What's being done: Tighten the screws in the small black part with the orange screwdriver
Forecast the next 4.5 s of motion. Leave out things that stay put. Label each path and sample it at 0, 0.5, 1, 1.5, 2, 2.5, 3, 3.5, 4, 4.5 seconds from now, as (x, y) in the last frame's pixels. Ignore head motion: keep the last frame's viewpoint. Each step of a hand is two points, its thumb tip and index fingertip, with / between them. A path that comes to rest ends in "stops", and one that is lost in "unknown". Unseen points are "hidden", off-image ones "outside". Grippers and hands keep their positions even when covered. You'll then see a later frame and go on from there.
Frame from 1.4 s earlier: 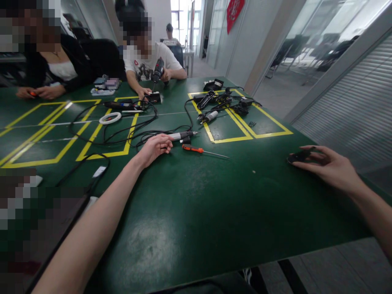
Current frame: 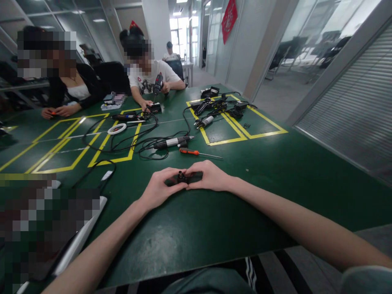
small black part: (183, 177) (183, 177) (190, 171) (191, 169) stops
orange-handled screwdriver: (197, 153) (195, 155) (198, 147) (202, 138) (199, 146) (202, 147) (201, 148) (201, 148) (196, 153) (203, 146)
left hand: (189, 186)/(188, 174) (187, 189)/(190, 177) (193, 181)/(197, 169) (193, 176)/(190, 167) (193, 176)/(187, 170) (192, 176)/(189, 170) (193, 176)/(189, 171) (192, 175)/(190, 170) (198, 178)/(192, 171) (200, 176)/(197, 166)
right hand: (186, 189)/(183, 180) (200, 159)/(194, 157) (201, 155)/(197, 144) (199, 143)/(194, 137) (196, 151)/(194, 146) (197, 151)/(192, 146) (197, 153)/(193, 147) (197, 153)/(192, 146) (195, 160)/(194, 141) (195, 151)/(198, 146)

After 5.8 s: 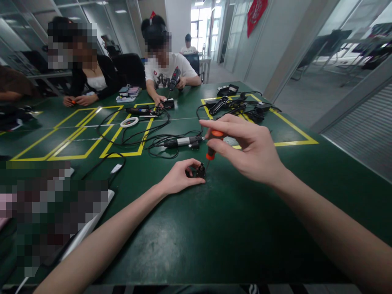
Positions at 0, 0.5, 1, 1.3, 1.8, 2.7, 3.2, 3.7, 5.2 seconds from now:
right hand: (208, 139)/(195, 127) (210, 139)/(198, 131) (214, 134)/(200, 130) (214, 132)/(203, 128) (215, 132)/(202, 128) (212, 137)/(201, 128) (214, 134)/(203, 127) (216, 135)/(202, 128) (208, 141)/(202, 132)

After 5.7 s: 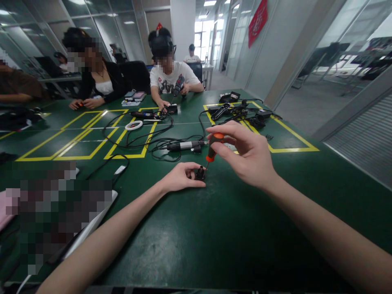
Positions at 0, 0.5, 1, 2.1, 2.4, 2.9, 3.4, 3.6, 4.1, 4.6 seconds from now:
orange-handled screwdriver: (210, 158) (211, 157) (213, 155) (214, 154) (214, 152) (216, 150) (215, 154) (211, 154) (213, 152) (212, 155)
left hand: (207, 187)/(206, 172) (203, 181)/(201, 172) (208, 189)/(206, 174) (203, 182)/(208, 175) (202, 183)/(205, 169) (204, 185)/(203, 174) (205, 181)/(203, 171) stops
right hand: (213, 144)/(205, 134) (215, 145)/(207, 136) (211, 144)/(206, 136) (215, 141)/(206, 136) (216, 141)/(208, 137) (216, 142)/(209, 139) (213, 143)/(206, 138) (218, 139)/(203, 133) (220, 139)/(203, 132) (216, 137)/(205, 143)

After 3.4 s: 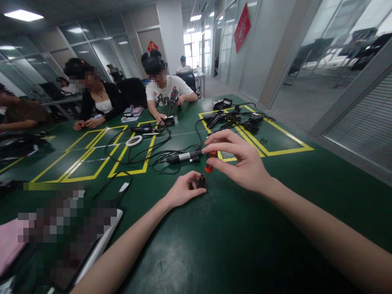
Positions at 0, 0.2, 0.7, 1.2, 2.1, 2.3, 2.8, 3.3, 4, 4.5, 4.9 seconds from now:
orange-handled screwdriver: (209, 168) (206, 168) (207, 166) (207, 169) (207, 161) (206, 161) (208, 159) (210, 158) (216, 153) (217, 149) (214, 152)
right hand: (206, 158)/(200, 154) (211, 153)/(197, 150) (213, 153)/(197, 149) (208, 152)/(199, 159) (205, 148)/(201, 147) (206, 148)/(199, 145) (208, 140)/(206, 150) (208, 137)/(208, 154) (217, 132)/(214, 148) (219, 127)/(215, 143) (213, 129)/(212, 150)

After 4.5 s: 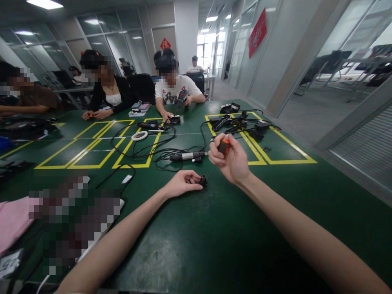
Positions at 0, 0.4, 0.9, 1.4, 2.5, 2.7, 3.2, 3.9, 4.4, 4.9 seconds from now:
right hand: (226, 132)/(219, 147) (220, 133)/(217, 153) (217, 142)/(215, 160) (218, 137)/(216, 155) (217, 142)/(218, 155) (218, 140)/(218, 155) (216, 145)/(221, 154) (216, 144)/(216, 156) (219, 141)/(220, 151) (221, 141)/(218, 154)

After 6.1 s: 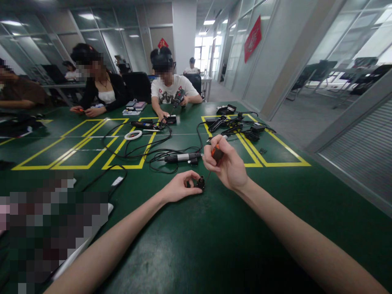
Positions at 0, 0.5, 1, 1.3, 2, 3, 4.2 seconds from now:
orange-handled screwdriver: (216, 158) (216, 158) (218, 157) (219, 159) (212, 166) (219, 161) (219, 157)
right hand: (218, 138)/(217, 150) (219, 136)/(214, 151) (217, 139)/(217, 155) (217, 147)/(219, 153) (216, 146)/(215, 148) (218, 136)/(219, 152) (221, 137)/(218, 152)

